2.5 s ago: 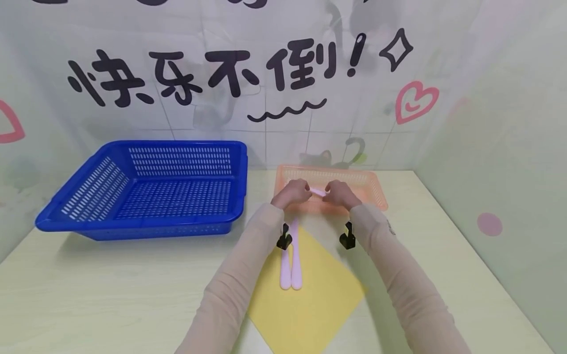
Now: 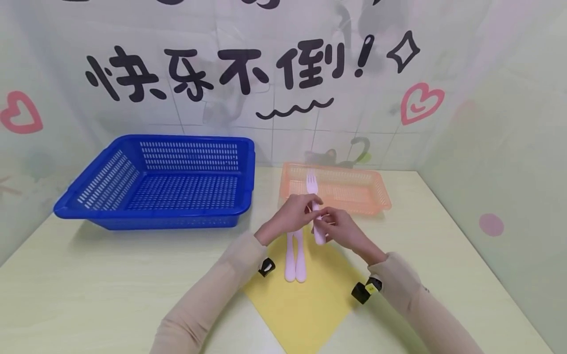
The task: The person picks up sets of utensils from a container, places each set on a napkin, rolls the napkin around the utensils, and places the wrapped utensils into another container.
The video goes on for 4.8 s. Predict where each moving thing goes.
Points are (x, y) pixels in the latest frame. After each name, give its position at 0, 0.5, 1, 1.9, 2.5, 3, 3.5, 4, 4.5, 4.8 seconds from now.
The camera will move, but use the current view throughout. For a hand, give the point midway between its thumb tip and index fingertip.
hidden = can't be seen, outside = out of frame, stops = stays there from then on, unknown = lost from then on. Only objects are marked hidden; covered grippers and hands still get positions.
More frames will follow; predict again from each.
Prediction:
pink plastic fork: (315, 206) (314, 234) (316, 238) (312, 241) (311, 245) stops
left hand: (313, 208) (312, 233) (311, 236) (305, 239) (303, 248) (297, 251) (288, 255) (294, 252) stops
right hand: (307, 220) (307, 244) (306, 244) (305, 249) stops

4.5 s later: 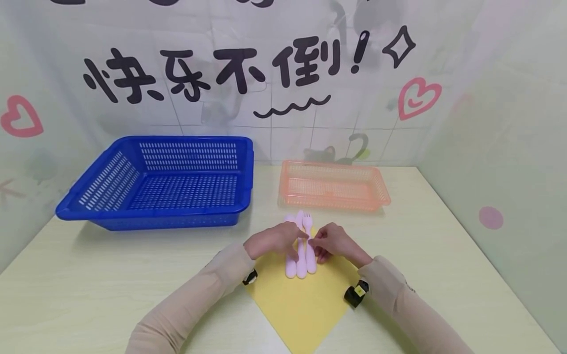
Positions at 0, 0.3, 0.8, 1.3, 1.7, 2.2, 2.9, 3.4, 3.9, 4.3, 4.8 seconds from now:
pink plastic fork: (309, 243) (309, 243) (307, 222) stops
yellow napkin: (302, 282) (302, 282) (302, 282) (302, 282) (303, 283) (303, 282) (304, 270) (303, 260) stops
left hand: (296, 248) (293, 247) (276, 274) (261, 305) (266, 295) (258, 287) (261, 273) (260, 263) (259, 259) (269, 257) unknown
right hand: (304, 245) (305, 245) (318, 277) (322, 312) (320, 314) (320, 302) (327, 274) (328, 263) (322, 258) stops

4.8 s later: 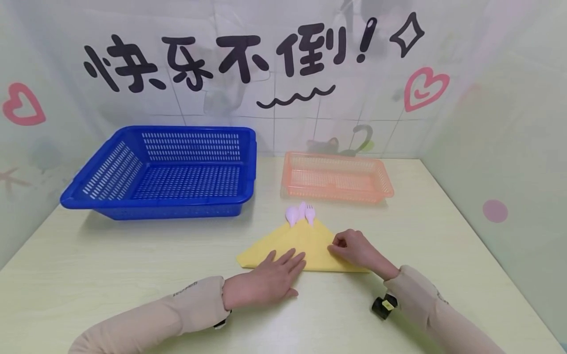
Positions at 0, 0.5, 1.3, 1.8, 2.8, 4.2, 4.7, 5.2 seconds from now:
right hand: (324, 250) (323, 242) (303, 273) (307, 279) (309, 277) (313, 279) (318, 280) (318, 280)

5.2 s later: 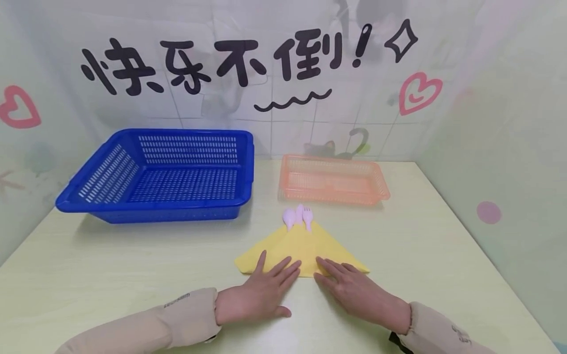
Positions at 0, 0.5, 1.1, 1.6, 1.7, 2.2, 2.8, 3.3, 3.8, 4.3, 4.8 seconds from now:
left hand: (289, 291) (293, 293) (289, 291) (284, 292) (282, 292) (270, 295) (253, 295) (297, 296) unknown
right hand: (315, 282) (309, 281) (317, 281) (319, 281) (319, 280) (324, 281) (334, 282) (333, 282) (344, 283) (330, 277) (346, 284)

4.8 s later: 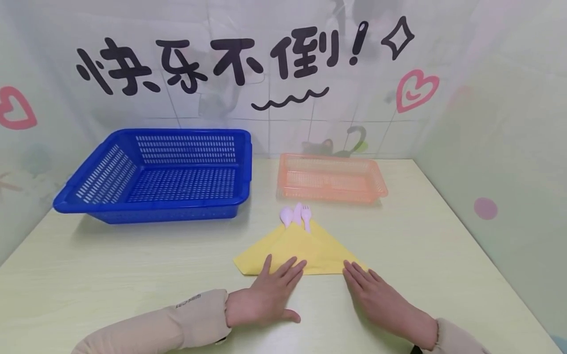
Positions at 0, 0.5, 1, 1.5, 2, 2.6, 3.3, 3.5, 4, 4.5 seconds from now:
right hand: (344, 281) (356, 275) (321, 278) stops

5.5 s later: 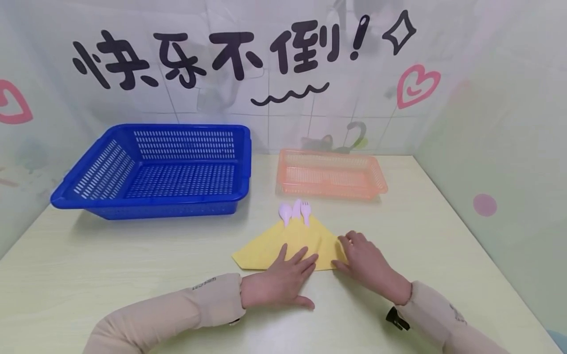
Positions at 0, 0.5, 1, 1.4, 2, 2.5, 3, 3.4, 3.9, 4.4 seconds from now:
right hand: (328, 253) (331, 255) (334, 251) (333, 250) (333, 237) (330, 247) (323, 252) (322, 251) (318, 252) (312, 245)

